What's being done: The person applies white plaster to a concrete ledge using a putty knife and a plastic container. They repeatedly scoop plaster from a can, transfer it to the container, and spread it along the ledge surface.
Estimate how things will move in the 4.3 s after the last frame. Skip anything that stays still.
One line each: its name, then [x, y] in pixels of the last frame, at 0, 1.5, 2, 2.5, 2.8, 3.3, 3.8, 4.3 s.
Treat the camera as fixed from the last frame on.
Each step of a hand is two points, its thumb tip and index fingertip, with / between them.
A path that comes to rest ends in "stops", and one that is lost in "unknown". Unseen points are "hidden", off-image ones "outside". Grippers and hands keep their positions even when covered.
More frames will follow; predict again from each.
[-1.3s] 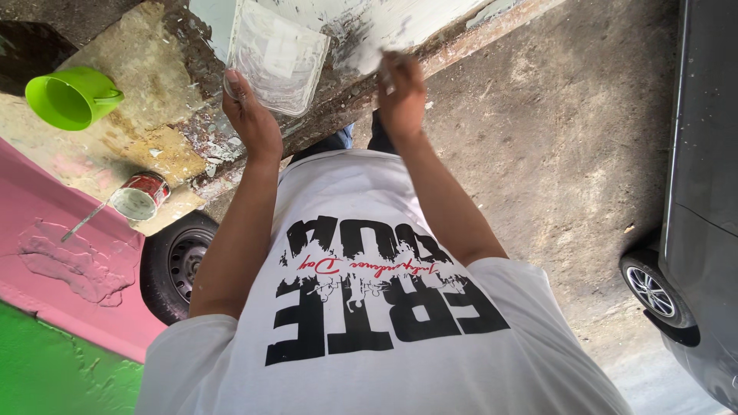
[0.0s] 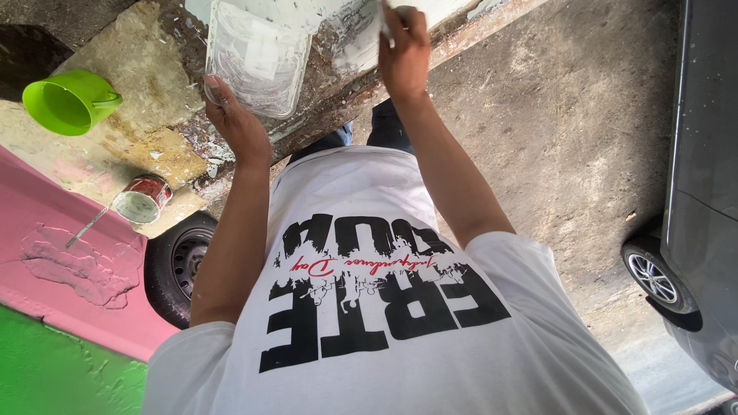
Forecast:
clear plastic plaster container: [257, 60] [255, 58] [252, 63] [249, 63] [248, 67] [233, 95] [243, 74] [245, 76]
flat putty knife: [385, 20] [320, 62] outside outside outside outside outside outside
left hand: [211, 80]/[235, 85] [205, 72]/[231, 89] [209, 86]/[219, 70] [206, 90]/[222, 79] [207, 98]/[224, 78] [199, 132]/[215, 121] [204, 109]/[222, 94] [206, 112]/[219, 99]
right hand: [384, 27]/[376, 6] [329, 98]/[314, 83] outside outside outside outside outside outside

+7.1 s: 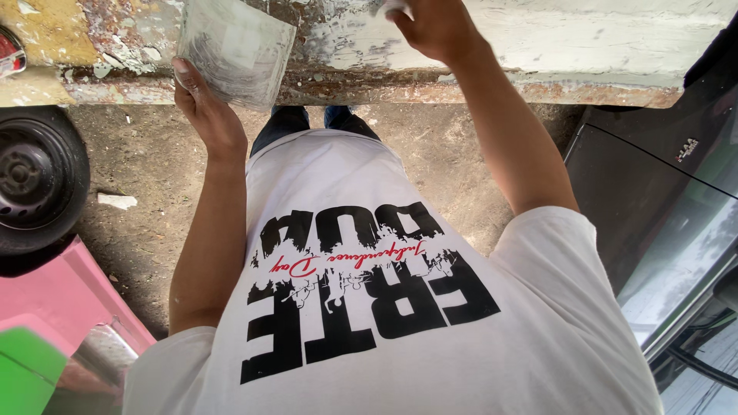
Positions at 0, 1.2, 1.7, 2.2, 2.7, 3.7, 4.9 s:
clear plastic plaster container: [236, 51] [248, 51] [248, 51] [263, 54] [269, 67] [169, 84] [317, 65]
flat putty knife: hidden hidden [436, 15] [412, 8] outside [461, 4] [385, 57]
left hand: [174, 66]/[213, 47] [187, 64]/[225, 49] [187, 62]/[226, 49] [200, 57]/[230, 80] [212, 60]/[244, 84] [122, 116]/[129, 103] [286, 73]/[302, 72]

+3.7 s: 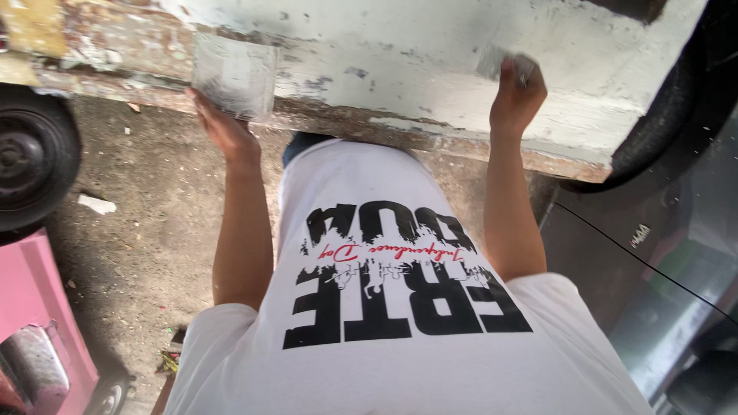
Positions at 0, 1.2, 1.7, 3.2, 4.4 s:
clear plastic plaster container: [234, 77] [373, 87] [416, 67] [240, 111] [267, 28]
flat putty knife: [499, 63] [436, 90] [479, 54] [312, 58] [321, 26]
left hand: [188, 93]/[187, 87] [347, 87]/[358, 91] [388, 56]/[398, 54] [199, 115]/[218, 104] [248, 41]/[254, 39]
right hand: [508, 59]/[507, 62] [449, 91]/[443, 93] [497, 50]/[491, 51] [329, 47]/[326, 55] [329, 28]/[329, 32]

